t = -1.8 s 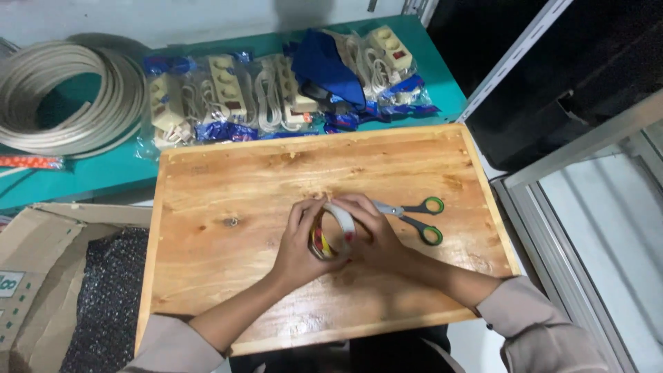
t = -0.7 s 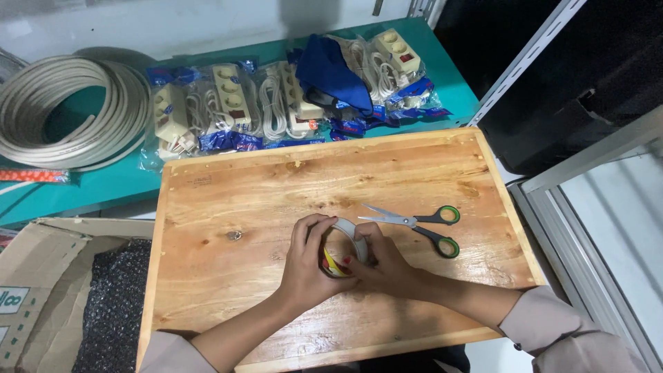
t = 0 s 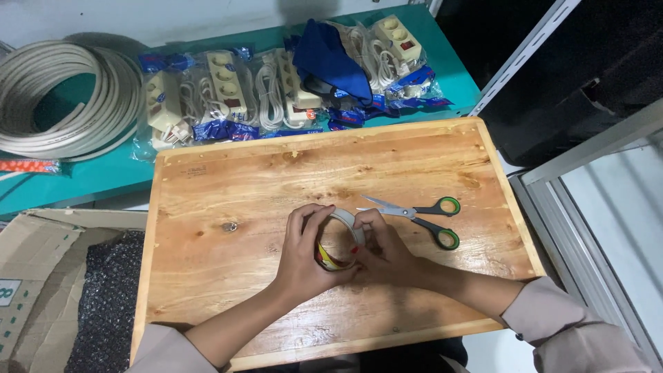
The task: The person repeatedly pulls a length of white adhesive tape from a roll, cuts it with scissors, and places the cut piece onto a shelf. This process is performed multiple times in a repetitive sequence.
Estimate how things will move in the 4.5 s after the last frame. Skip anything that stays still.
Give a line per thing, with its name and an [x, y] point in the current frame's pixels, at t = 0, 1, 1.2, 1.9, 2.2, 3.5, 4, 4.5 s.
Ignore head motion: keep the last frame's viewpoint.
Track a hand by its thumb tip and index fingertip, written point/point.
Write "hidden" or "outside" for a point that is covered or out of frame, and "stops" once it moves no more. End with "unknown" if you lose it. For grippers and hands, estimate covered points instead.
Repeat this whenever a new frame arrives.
roll of adhesive tape: [339, 239] [331, 247] [316, 226] [316, 237] [299, 237] [327, 266] [310, 244] [301, 232]
left hand: [353, 264]/[332, 209] [345, 260]/[334, 209] [329, 239]/[322, 197] [327, 254]/[334, 211] [315, 260]/[345, 218] [336, 282]/[343, 208] [323, 256]/[311, 184] [309, 235]/[301, 185]
right hand: [351, 246]/[353, 229] [360, 237]/[360, 241] [360, 236]/[361, 239] [367, 224]/[370, 228] [362, 224]/[366, 233] [329, 208]/[323, 177] [442, 239]/[439, 215] [437, 234]/[432, 207]

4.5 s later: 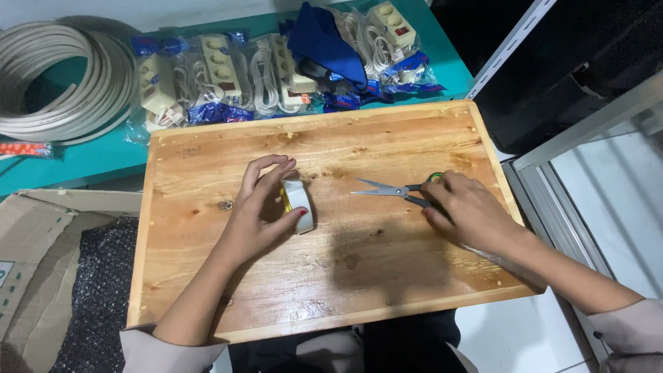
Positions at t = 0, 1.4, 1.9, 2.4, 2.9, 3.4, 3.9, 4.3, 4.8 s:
roll of adhesive tape: [296, 205] [292, 214] [297, 211] [331, 216] stops
black and green scissors: [408, 193] [351, 197] [372, 180] [406, 181] [400, 186] [411, 190] stops
cut piece of clear tape: hidden hidden hidden hidden [374, 189] [384, 82] outside outside outside
left hand: [304, 212]/[296, 162] [307, 225]/[305, 175] [315, 228]/[307, 172] [337, 229]/[362, 178] [369, 236]/[380, 196] [372, 113]/[393, 79] outside outside outside
right hand: [430, 215]/[425, 189] [379, 202]/[360, 188] [402, 202]/[383, 169] [434, 190]/[424, 170] [396, 200]/[384, 175] [392, 83]/[386, 78] outside outside outside

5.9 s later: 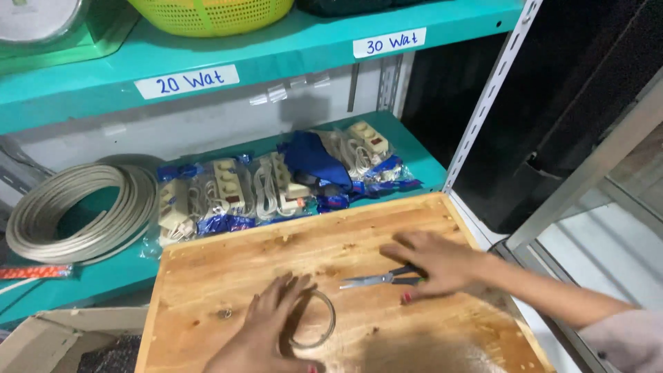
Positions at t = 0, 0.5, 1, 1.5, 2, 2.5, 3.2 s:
roll of adhesive tape: [309, 318] [310, 323] [346, 278] [428, 193] [426, 139] hidden hidden
black and green scissors: [393, 278] [394, 277] [364, 260] [424, 186] [427, 138] [414, 161] hidden
left hand: [322, 358]/[309, 275] [322, 346]/[315, 281] [365, 297]/[324, 238] [430, 225]/[404, 179] [427, 138]/[412, 151] [418, 157]/[409, 168] [386, 157]/[390, 155]
right hand: [400, 295]/[381, 248] [397, 284]/[403, 273] [368, 274]/[364, 276] [403, 204]/[417, 207] [412, 161]/[434, 142] [414, 177]/[423, 167] [395, 154]/[404, 141]

